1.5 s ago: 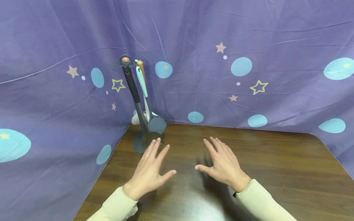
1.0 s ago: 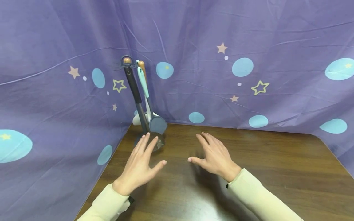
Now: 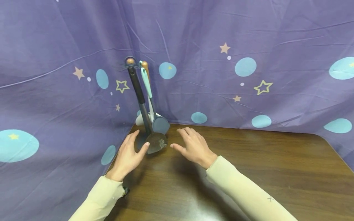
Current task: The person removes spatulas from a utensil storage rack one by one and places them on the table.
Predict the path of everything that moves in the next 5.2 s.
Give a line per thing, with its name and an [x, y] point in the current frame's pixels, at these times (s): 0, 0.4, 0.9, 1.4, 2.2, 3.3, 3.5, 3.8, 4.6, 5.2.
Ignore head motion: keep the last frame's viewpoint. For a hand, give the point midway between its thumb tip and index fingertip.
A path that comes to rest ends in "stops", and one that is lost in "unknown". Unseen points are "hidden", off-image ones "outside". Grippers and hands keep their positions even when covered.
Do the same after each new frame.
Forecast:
steel spatula with black handle: [144, 109] [144, 109] [144, 109] [144, 109] [144, 109] [144, 108] [143, 108] [144, 109] [147, 110] [150, 112]
left hand: [139, 137] [138, 132] [138, 127] [138, 123] [140, 121] [142, 121] [142, 121] [142, 122] [143, 124] [145, 126]
right hand: [170, 137] [160, 135] [153, 127] [147, 123] [145, 122] [145, 125] [145, 125] [145, 125] [148, 127] [152, 129]

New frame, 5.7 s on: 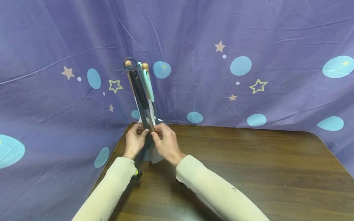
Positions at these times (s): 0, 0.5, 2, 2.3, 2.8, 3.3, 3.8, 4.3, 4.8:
gray utensil rack with hanging utensils: [142, 115] [145, 116] [153, 119] [155, 119] [158, 120] [161, 120] [165, 122] [168, 122] [170, 124]
steel spatula with black handle: [148, 114] [153, 115] [164, 118] [167, 119] [170, 120] [175, 120] [178, 122] [182, 122] [184, 123]
left hand: [142, 128] [145, 129] [153, 133] [155, 133] [157, 134] [161, 135] [164, 136] [166, 136] [168, 137]
right hand: [149, 131] [154, 133] [165, 136] [167, 137] [171, 138] [175, 138] [178, 139] [181, 140] [183, 141]

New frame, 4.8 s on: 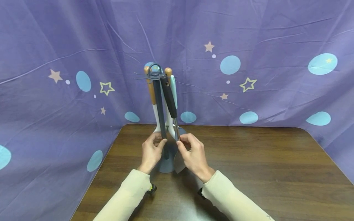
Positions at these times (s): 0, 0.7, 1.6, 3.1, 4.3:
steel spatula with black handle: [175, 123] [179, 124] [179, 124] [188, 126] [212, 130]
right hand: [175, 141] [178, 142] [177, 141] [185, 143] [209, 146]

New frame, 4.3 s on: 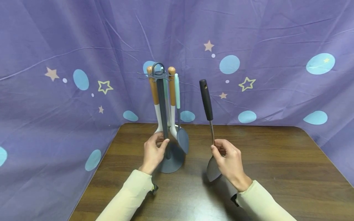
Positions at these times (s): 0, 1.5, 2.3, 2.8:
steel spatula with black handle: [212, 130] [249, 143] [270, 154] [280, 157]
right hand: [209, 145] [248, 155] [267, 161] [276, 162]

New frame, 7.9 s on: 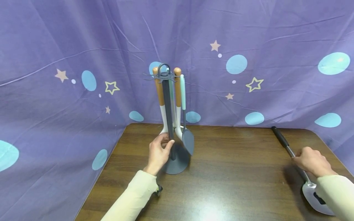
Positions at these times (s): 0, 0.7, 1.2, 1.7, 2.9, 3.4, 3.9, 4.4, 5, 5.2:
right hand: [291, 160] [281, 157] [274, 156] [265, 157] [245, 155] [237, 156] [229, 157] [223, 155] [218, 150] [216, 148]

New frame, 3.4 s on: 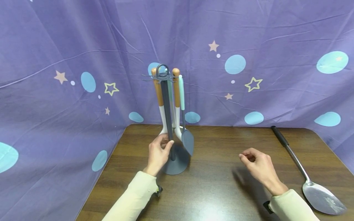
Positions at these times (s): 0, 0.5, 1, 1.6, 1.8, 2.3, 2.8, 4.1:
right hand: [237, 155] [229, 156] [222, 155] [217, 150] [216, 148] [211, 142] [205, 138] [187, 135]

